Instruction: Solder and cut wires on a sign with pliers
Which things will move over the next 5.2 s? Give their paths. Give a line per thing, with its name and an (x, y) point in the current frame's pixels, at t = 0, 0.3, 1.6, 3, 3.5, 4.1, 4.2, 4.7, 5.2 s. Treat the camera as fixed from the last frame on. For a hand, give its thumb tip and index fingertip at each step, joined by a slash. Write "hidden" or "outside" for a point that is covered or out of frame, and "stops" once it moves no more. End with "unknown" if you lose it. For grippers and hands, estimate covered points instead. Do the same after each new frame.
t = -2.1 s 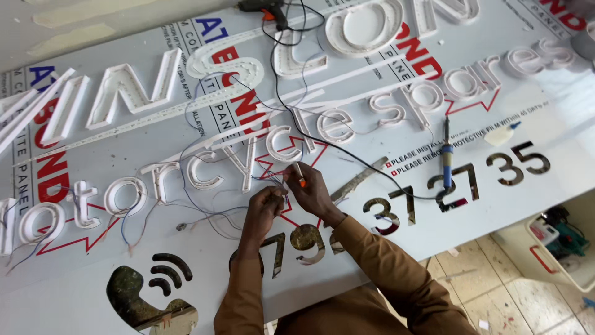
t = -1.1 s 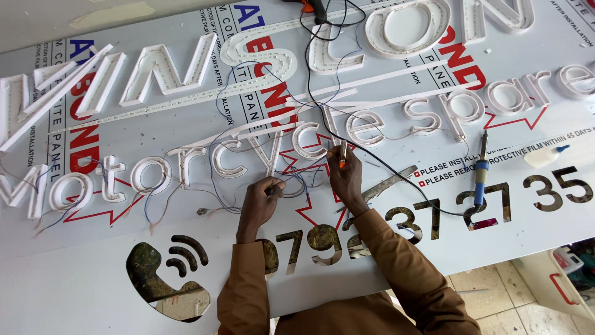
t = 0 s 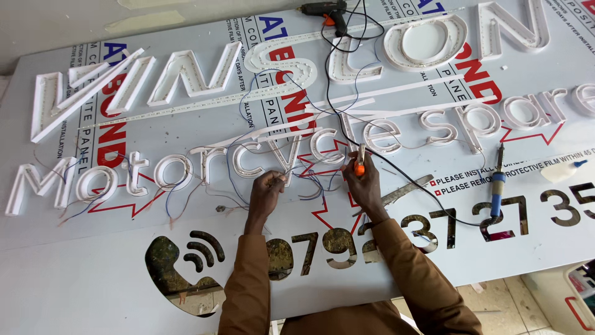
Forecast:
orange-handled pliers: (360, 167) (358, 168) (323, 194) (325, 201) (330, 195) (358, 181) (355, 188) (361, 188) (341, 190)
thin blue and white wires: (299, 181) (292, 177) (304, 183) (316, 186) (316, 177) (319, 183) (316, 185) stops
left hand: (282, 179)/(286, 185) (277, 171)/(278, 170) (313, 187)/(312, 187) (315, 199)/(312, 201) (315, 189)/(319, 197) (309, 193)/(315, 194) (304, 190)/(310, 191) (314, 194)/(320, 198) (323, 197)/(326, 206)
right hand: (343, 166)/(347, 159) (347, 172)/(354, 159) (318, 198)/(318, 189) (321, 200)/(317, 189) (322, 203)/(325, 198) (359, 192)/(356, 171) (360, 198)/(355, 171) (347, 196)/(348, 191) (324, 204)/(325, 195)

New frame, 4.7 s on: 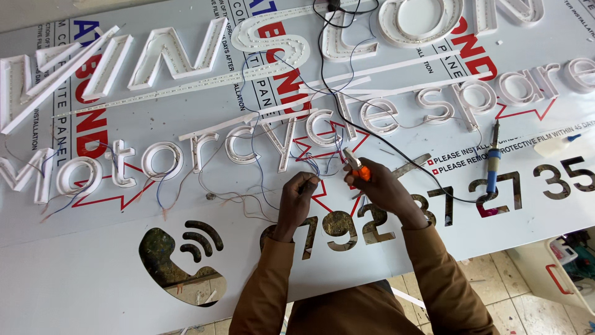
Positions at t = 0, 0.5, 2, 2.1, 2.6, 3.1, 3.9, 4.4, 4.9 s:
orange-handled pliers: (361, 170) (341, 174) (384, 154) (384, 154) (382, 151) (378, 152) (318, 184) (317, 191) (325, 190)
left hand: (313, 178)/(319, 182) (323, 181)/(325, 190) (300, 182)/(301, 180) (300, 183)/(301, 181) (296, 184)/(302, 186) (289, 174)/(294, 172) (306, 180)/(298, 169) (307, 184)/(300, 174) (315, 181)/(317, 182)
right hand: (347, 179)/(347, 173) (323, 189)/(324, 178) (367, 154)/(370, 148) (368, 153)/(371, 147) (367, 147)/(370, 142) (363, 154)/(369, 143) (311, 194)/(306, 166) (307, 197)/(306, 171) (316, 193)/(316, 181)

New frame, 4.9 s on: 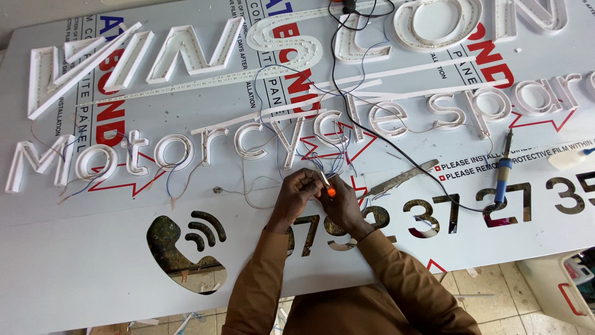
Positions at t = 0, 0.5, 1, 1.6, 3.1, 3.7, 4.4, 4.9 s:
orange-handled pliers: (330, 190) (334, 190) (339, 187) (350, 167) (415, 133) (415, 126) (338, 175) (328, 178)
thin blue and white wires: (324, 166) (328, 167) (335, 167) (309, 159) (333, 155) (332, 158) (320, 151) (322, 154)
left hand: (320, 180)/(322, 181) (323, 185)/(325, 191) (330, 186)/(331, 187) (290, 157)/(294, 159) (327, 167)/(329, 169) (326, 167)/(329, 172) (331, 163)/(333, 167) (320, 176)/(321, 179)
right hand: (321, 192)/(322, 180) (329, 188)/(322, 169) (339, 185)/(331, 164) (351, 177)/(350, 164) (391, 133)/(402, 127) (398, 127)/(403, 120) (329, 180)/(328, 161) (324, 181)/(324, 171)

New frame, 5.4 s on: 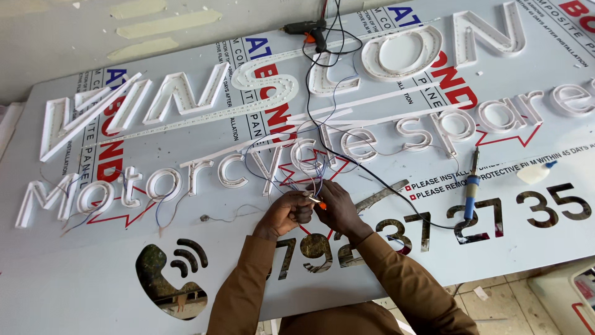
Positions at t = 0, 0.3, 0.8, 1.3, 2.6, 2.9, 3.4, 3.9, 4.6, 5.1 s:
orange-handled pliers: (321, 204) (322, 196) (298, 182) (293, 192) (324, 178) (327, 176) (362, 152) (364, 158) (308, 190) (302, 193)
thin blue and white wires: (309, 178) (307, 173) (287, 167) (284, 175) (299, 180) (302, 179) (299, 178) (298, 179) (297, 172) (296, 170)
left hand: (310, 202)/(312, 207) (315, 192)/(317, 196) (288, 183)/(293, 186) (281, 189)/(286, 196) (295, 188)/(296, 196) (308, 192)/(306, 201) (275, 179)/(277, 186) (284, 193)/(287, 196) (290, 180)/(293, 173) (294, 188)/(292, 167)
right hand: (312, 202)/(312, 194) (316, 197)/(317, 191) (298, 187)/(298, 181) (291, 196)/(289, 189) (310, 192)/(310, 184) (308, 193)/(311, 183) (343, 152)/(350, 148) (346, 158)/(353, 153) (301, 199)/(297, 182) (295, 202)/(292, 180)

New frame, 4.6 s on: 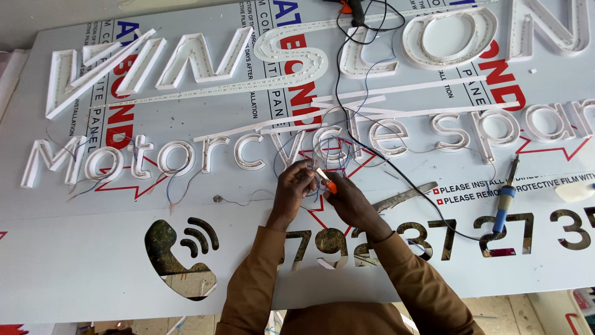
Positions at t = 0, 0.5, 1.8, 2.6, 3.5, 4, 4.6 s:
orange-handled pliers: (330, 184) (325, 188) (331, 191) (331, 184) (330, 185) (337, 179) (343, 181)
left hand: (312, 172)/(316, 164) (317, 182)/(317, 159) (326, 182)/(327, 189) (324, 176)/(327, 182) (319, 180)/(320, 184) (299, 166)/(304, 171) (315, 186)/(313, 193)
right hand: (321, 193)/(319, 174) (316, 197)/(315, 173) (323, 195)/(326, 177) (323, 187)/(326, 180) (325, 181)/(321, 167) (338, 188)/(334, 172) (322, 193)/(327, 178)

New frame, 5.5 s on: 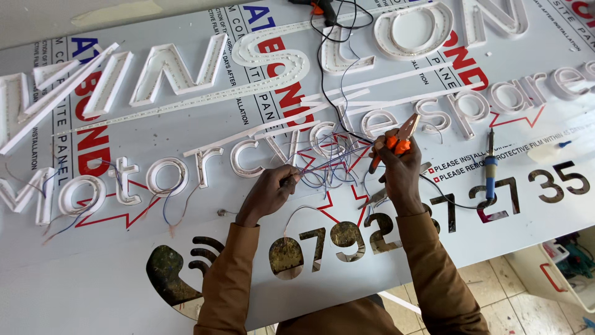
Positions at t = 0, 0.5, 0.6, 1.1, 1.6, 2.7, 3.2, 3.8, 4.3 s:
orange-handled pliers: (398, 144) (408, 136) (405, 140) (357, 168) (357, 172) (341, 175) (341, 176) (342, 165) (340, 165)
thin blue and white wires: (327, 168) (336, 166) (333, 168) (352, 148) (351, 148) (339, 154) (341, 152) stops
left hand: (296, 178)/(300, 182) (312, 172)/(317, 170) (310, 166)/(313, 161) (346, 160)/(346, 144) (345, 163)/(343, 148) (332, 170)/(332, 174) (336, 170)/(333, 175) (336, 159)/(338, 170) (329, 162)/(333, 166)
right hand: (377, 145)/(386, 137) (397, 132)/(397, 123) (395, 137)/(395, 123) (350, 175)/(344, 157) (350, 181)/(346, 156) (337, 185)/(335, 158) (334, 182)/(333, 164) (339, 173)/(339, 162) (338, 172)/(335, 157)

